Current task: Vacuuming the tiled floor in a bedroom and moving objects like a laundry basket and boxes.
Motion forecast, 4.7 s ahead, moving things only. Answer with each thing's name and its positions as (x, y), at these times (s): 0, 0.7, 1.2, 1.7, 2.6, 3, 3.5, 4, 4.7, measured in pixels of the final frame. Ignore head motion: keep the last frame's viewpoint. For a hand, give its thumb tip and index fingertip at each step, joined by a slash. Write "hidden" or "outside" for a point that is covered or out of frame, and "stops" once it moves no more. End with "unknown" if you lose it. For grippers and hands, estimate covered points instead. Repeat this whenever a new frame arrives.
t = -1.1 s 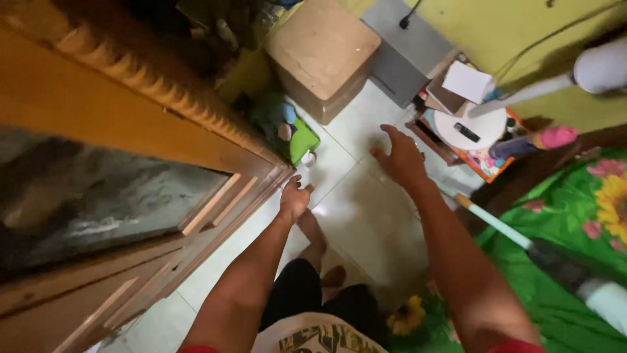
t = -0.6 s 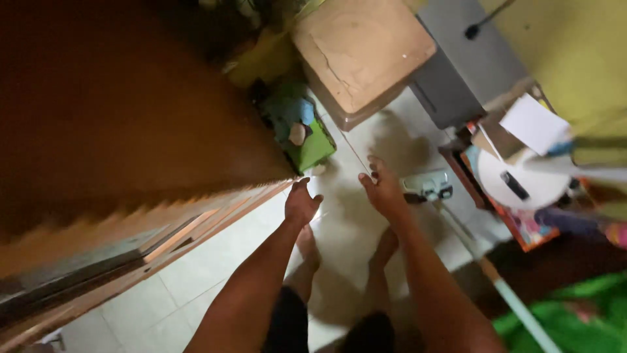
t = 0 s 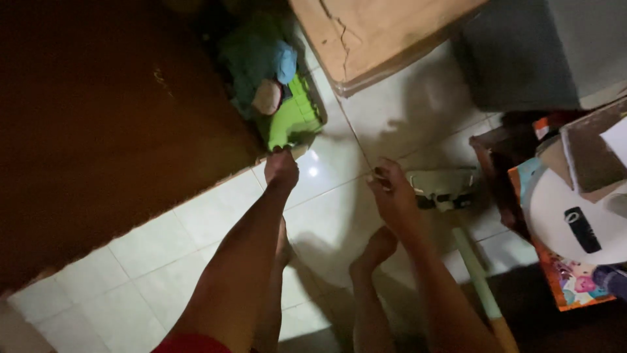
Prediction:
white pump bottle: (295, 151) (358, 180) outside outside hidden hidden hidden hidden outside
green plastic toolbox: (289, 108) (289, 108) (289, 108) (289, 108) (289, 108) (285, 102) (301, 122) (326, 138) (329, 136)
light blue cloth: (266, 61) (266, 61) (266, 61) (266, 61) (266, 61) (266, 61) (282, 83) (310, 111) (483, 14)
white oval brush with red rim: (267, 97) (267, 97) (267, 97) (267, 97) (267, 97) (267, 86) (286, 113) (313, 143) (309, 100)
left hand: (295, 163)/(287, 150) (352, 181)/(354, 174) (542, 176)/(576, 93) (398, 168)/(380, 133) (284, 132)/(263, 114) (280, 136)/(269, 123) (294, 134)/(288, 128) (318, 154)/(312, 145) (319, 109)/(324, 103)
right hand: (369, 179)/(379, 160) (363, 212)/(381, 168) outside outside (352, 148)/(351, 138) (297, 116)/(315, 100) (320, 142)/(329, 139) (363, 153)/(373, 144) (466, 57)/(448, 67)

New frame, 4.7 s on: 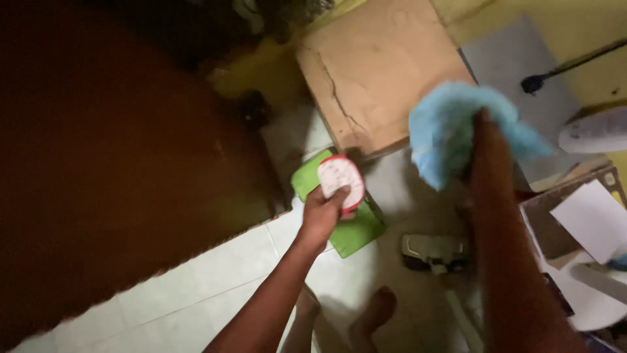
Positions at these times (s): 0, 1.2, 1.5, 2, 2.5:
light blue cloth: (460, 129) (415, 82) (415, 82) hidden hidden
white oval brush with red rim: (340, 181) (595, 227) (591, 232) hidden hidden
left hand: (345, 187)/(348, 183) (359, 215)/(349, 204) (310, 200)/(305, 193) (314, 166)/(310, 155) (311, 172)/(305, 161)
right hand: (450, 159)/(438, 163) (560, 228)/(567, 232) (450, 223)/(446, 229) (387, 219)/(376, 224) (368, 245)/(364, 250)

